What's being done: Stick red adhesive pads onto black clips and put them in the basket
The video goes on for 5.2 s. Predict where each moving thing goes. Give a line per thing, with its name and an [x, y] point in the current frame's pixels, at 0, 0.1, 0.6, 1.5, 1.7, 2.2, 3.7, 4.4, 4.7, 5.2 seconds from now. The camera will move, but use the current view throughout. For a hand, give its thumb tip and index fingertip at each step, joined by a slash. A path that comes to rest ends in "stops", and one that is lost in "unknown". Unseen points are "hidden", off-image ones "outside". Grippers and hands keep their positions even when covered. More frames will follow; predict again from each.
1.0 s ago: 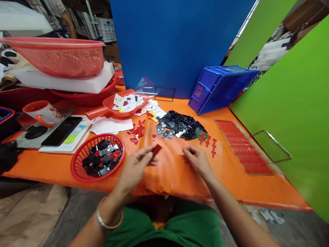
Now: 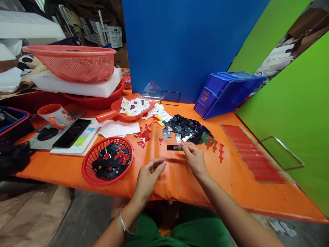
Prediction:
black clip: [174, 148] [177, 155] [191, 175] [217, 151] [215, 150] [215, 150] [197, 178] stops
red adhesive pad: [221, 158] [221, 158] [221, 158] [222, 157] [222, 156] [240, 157] [197, 178] [198, 177] [199, 175] [199, 174]
left hand: [166, 164]/[164, 160] [172, 165]/[167, 158] [196, 173]/[191, 174] [221, 152]/[220, 152] [219, 151]/[219, 151] [218, 152]/[219, 151] [200, 184]/[202, 177] [201, 180]/[202, 177] stops
right hand: [182, 145]/[179, 150] [186, 153]/[182, 157] [208, 161]/[204, 164] unknown

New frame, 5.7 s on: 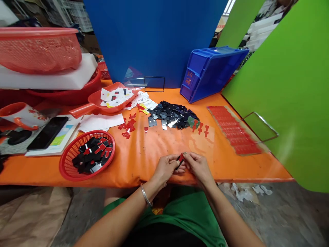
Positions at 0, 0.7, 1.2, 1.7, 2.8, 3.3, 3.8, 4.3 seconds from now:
black clip: [179, 161] [97, 145] hidden hidden hidden hidden hidden hidden
black clip: hidden hidden [151, 117] [150, 152] [182, 156] [179, 146] [193, 137] [202, 126]
left hand: [186, 160]/[186, 160] [96, 144]/[101, 138] [148, 168]/[155, 167] [144, 151]/[150, 152] [183, 156]/[183, 155] [181, 145]/[179, 146] [197, 134]/[193, 135] [203, 127]/[204, 126]
right hand: [184, 152]/[184, 161] [154, 127]/[155, 128] [154, 123]/[155, 122] [159, 150]/[155, 152] [190, 168]/[187, 164] [206, 142]/[204, 140] [210, 133]/[208, 133] unknown

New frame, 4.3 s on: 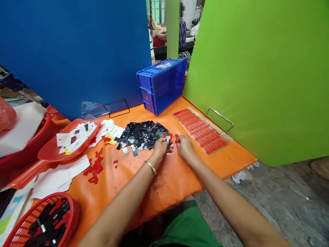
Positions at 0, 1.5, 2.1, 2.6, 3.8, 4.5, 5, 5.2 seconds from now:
black clip: [168, 141] [159, 179] [159, 180] [160, 180] [159, 180] [160, 184] [129, 186] [50, 199]
red adhesive pad: hidden [161, 179] [161, 179] [161, 179] [161, 176] [161, 181] [133, 180] [56, 194]
left hand: [170, 142]/[169, 141] [161, 185]/[163, 178] [163, 185]/[163, 178] [162, 184]/[163, 178] [162, 181]/[163, 178] [163, 183]/[164, 181] [126, 186]/[132, 181] [60, 197]/[66, 188]

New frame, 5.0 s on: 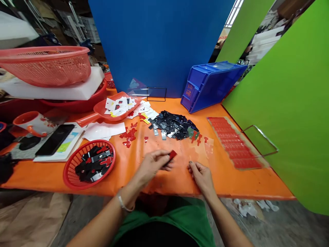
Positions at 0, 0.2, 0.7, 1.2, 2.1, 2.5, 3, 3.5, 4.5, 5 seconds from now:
black clip: [170, 157] [111, 140] hidden hidden hidden hidden hidden hidden hidden hidden
black clip: hidden hidden [164, 135] [162, 142] [187, 145] [196, 138] [195, 139] [187, 162] [182, 169] [182, 170]
red adhesive pad: [173, 154] [113, 139] hidden hidden hidden hidden hidden hidden hidden hidden
red adhesive pad: [198, 141] [198, 141] [198, 141] [198, 141] [201, 140] [202, 142] [210, 140] [199, 158] [185, 169] [185, 168]
left hand: [171, 156]/[171, 155] [119, 141]/[119, 138] [136, 155]/[140, 152] [154, 155]/[154, 152] [191, 143]/[189, 146] [198, 137]/[198, 138] [196, 137]/[197, 138] [189, 166]/[191, 160] [183, 175]/[187, 169] [185, 175]/[187, 169]
right hand: [190, 162]/[189, 170] [183, 163]/[185, 168] [163, 137]/[167, 136] [167, 143]/[164, 147] [201, 141]/[201, 141] [202, 141]/[200, 142] [211, 140]/[209, 140] [196, 158]/[199, 158] [184, 169]/[187, 168] [184, 169]/[187, 168]

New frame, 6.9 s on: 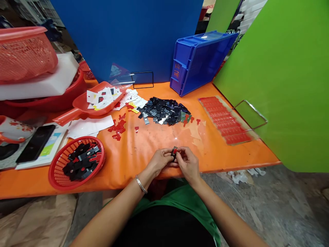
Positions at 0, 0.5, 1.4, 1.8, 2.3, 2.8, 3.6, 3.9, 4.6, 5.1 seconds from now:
black clip: [174, 153] [174, 153] [174, 153] [174, 153] [174, 153] [174, 153] [174, 153] [174, 153] [174, 157] [174, 160]
left hand: [176, 158]/[178, 152] [176, 158]/[178, 152] [176, 158]/[178, 152] [176, 156]/[179, 153] [177, 153]/[179, 152] [177, 154]/[178, 153] [178, 153]/[179, 152] [177, 154]/[179, 152] [178, 150]/[179, 154] [178, 159]/[179, 157]

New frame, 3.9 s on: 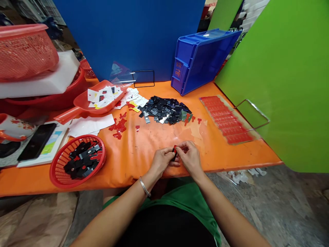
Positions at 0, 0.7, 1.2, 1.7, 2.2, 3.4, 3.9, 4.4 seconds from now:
black clip: [175, 152] [175, 156] [175, 159] [173, 162] [172, 163] hidden hidden hidden
black clip: hidden hidden hidden hidden hidden hidden [154, 114] [148, 135]
red adhesive pad: [175, 148] [176, 149] [176, 153] [174, 156] [173, 157] hidden hidden hidden
left hand: [178, 153]/[180, 151] [179, 149]/[179, 153] [179, 158]/[180, 156] [176, 161]/[179, 159] [175, 162]/[177, 161] [129, 154]/[133, 154] [145, 158]/[150, 159] [140, 152]/[142, 147]
right hand: [177, 147]/[179, 148] [178, 147]/[179, 150] [178, 149]/[179, 153] [176, 152]/[178, 156] [175, 153]/[176, 158] [159, 125]/[158, 128] [154, 115]/[154, 114] [151, 132]/[154, 131]

